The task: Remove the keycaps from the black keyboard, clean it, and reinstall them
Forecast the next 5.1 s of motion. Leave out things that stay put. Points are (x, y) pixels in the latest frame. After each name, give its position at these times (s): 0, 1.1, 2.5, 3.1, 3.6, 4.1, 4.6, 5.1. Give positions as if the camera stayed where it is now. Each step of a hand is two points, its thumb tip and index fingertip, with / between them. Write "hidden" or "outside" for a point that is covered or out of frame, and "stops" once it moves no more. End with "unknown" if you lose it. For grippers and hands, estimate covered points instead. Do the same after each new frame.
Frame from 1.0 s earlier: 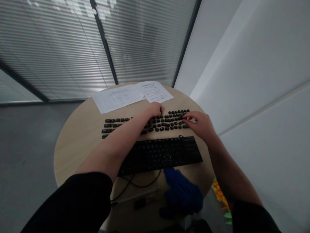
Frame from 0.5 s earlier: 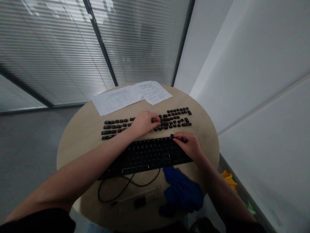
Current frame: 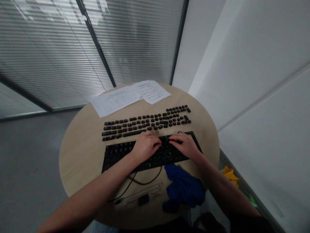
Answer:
small black keycap: (168, 110) (168, 110) (168, 110) (168, 110) (167, 110) (166, 109) (168, 129) (170, 142)
small black keycap: (170, 109) (170, 109) (170, 109) (170, 109) (170, 108) (170, 109) (179, 127) (173, 139)
left hand: (159, 145)/(161, 145) (159, 147)/(159, 146) (156, 152)/(160, 146) (157, 129)/(160, 126) unknown
right hand: (170, 141)/(168, 140) (167, 145)/(165, 144) (180, 106)/(178, 105) (177, 108)/(175, 107) (171, 108)/(170, 107) (170, 109)/(168, 109) (180, 126)/(177, 126) (176, 141)/(172, 143)

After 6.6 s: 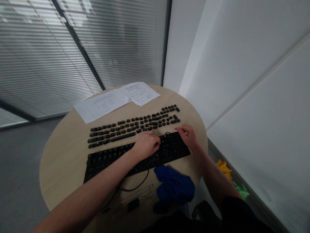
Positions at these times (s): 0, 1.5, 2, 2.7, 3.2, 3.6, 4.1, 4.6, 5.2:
small black keycap: (163, 109) (162, 105) (168, 139) (166, 141) hidden hidden hidden hidden hidden
small black keycap: (166, 108) (166, 108) (166, 108) (166, 108) (166, 108) (166, 104) (172, 138) (172, 139) hidden
left hand: (157, 145)/(159, 146) (129, 143)/(133, 143) (136, 147)/(139, 149) (137, 151)/(141, 151) (135, 152)/(140, 151) stops
right hand: (177, 128)/(174, 131) (163, 107)/(162, 106) (170, 141)/(168, 141) (169, 142)/(168, 143) (167, 107)/(166, 107) (168, 107)/(166, 106) (175, 139)/(173, 140) (175, 139)/(173, 140) (171, 107)/(170, 106)

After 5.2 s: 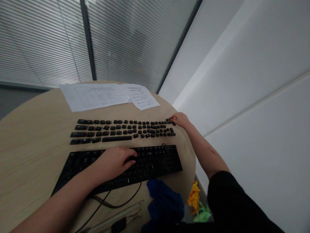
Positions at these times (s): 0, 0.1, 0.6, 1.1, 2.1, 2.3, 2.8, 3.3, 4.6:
small black keycap: (167, 120) (167, 120) (166, 119) (169, 115) (172, 152) hidden hidden hidden hidden
small black keycap: (171, 119) (171, 119) (171, 119) (171, 119) (171, 119) (171, 119) (171, 119) (169, 118) (176, 150)
right hand: (171, 120)/(170, 119) (170, 119)/(169, 118) (167, 118)/(166, 118) (170, 117)/(168, 116) (173, 153)/(170, 152) (173, 154)/(170, 154) (176, 119)/(174, 118) (170, 118)/(169, 118) (177, 152)/(177, 152)

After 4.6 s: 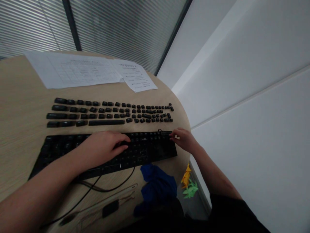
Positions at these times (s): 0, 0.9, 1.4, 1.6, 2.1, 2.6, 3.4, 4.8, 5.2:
small black keycap: (170, 104) (170, 105) (181, 117) (178, 137) (173, 137) hidden hidden hidden hidden
small black keycap: hidden hidden hidden hidden hidden hidden hidden (57, 104) (52, 101)
left hand: (126, 145)/(128, 143) (120, 147)/(127, 144) (122, 146)/(128, 144) (122, 145)/(128, 143) (122, 142)/(128, 142) (122, 142)/(128, 142) (122, 143)/(128, 141) (52, 104)/(59, 103) (48, 103)/(52, 103)
right hand: (172, 139)/(172, 138) (170, 106)/(169, 104) (181, 120)/(180, 117) (179, 137)/(177, 136) (174, 139)/(171, 137) (174, 139)/(171, 138) (173, 138)/(170, 135) (175, 136)/(173, 131) (120, 118)/(116, 117)

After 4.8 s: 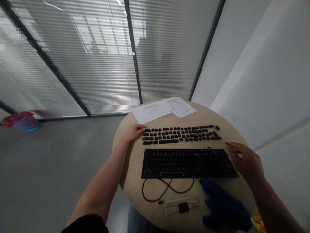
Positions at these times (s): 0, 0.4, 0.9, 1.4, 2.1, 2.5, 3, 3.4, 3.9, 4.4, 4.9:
small black keycap: (146, 129) (145, 128) (144, 157) (147, 159) hidden hidden hidden hidden hidden hidden hidden
small black keycap: hidden (150, 131) (150, 131) (146, 132) (151, 160) (151, 160) hidden hidden hidden hidden hidden
left hand: (145, 130)/(146, 129) (144, 129)/(144, 129) (142, 158)/(143, 157) (146, 162)/(148, 163) (147, 162)/(150, 160) (147, 161)/(150, 160) (145, 162)/(149, 162) (145, 161)/(148, 160) (145, 160)/(148, 162) (146, 161)/(147, 163) (150, 130)/(152, 129)
right hand: (230, 148)/(225, 144) (181, 134)/(177, 133) (152, 131)/(151, 131) (148, 131)/(147, 132) (154, 163)/(151, 163) (154, 161)/(153, 163) (154, 164)/(153, 162) (162, 128)/(160, 128) (162, 125)/(160, 125) (158, 130)/(156, 130) (157, 132)/(155, 131)

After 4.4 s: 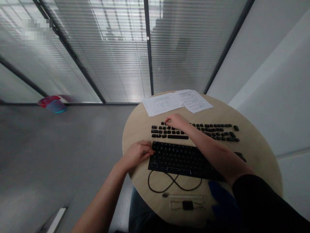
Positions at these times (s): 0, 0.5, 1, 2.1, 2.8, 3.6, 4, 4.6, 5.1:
small black keycap: (163, 123) (161, 123) (162, 122) (164, 152) (164, 153) hidden hidden hidden hidden
small black keycap: (166, 123) (165, 123) (165, 122) (167, 153) (167, 154) hidden hidden hidden hidden
left hand: (153, 153)/(154, 155) (159, 122)/(161, 122) (160, 122)/(163, 122) (163, 154)/(165, 155) stops
right hand: (167, 123)/(165, 123) (166, 125)/(164, 123) (167, 123)/(165, 122) (167, 157)/(168, 157) (169, 157)/(168, 156) (170, 156)/(168, 156) (170, 156)/(168, 156) (179, 129)/(177, 132) (182, 121)/(181, 124)

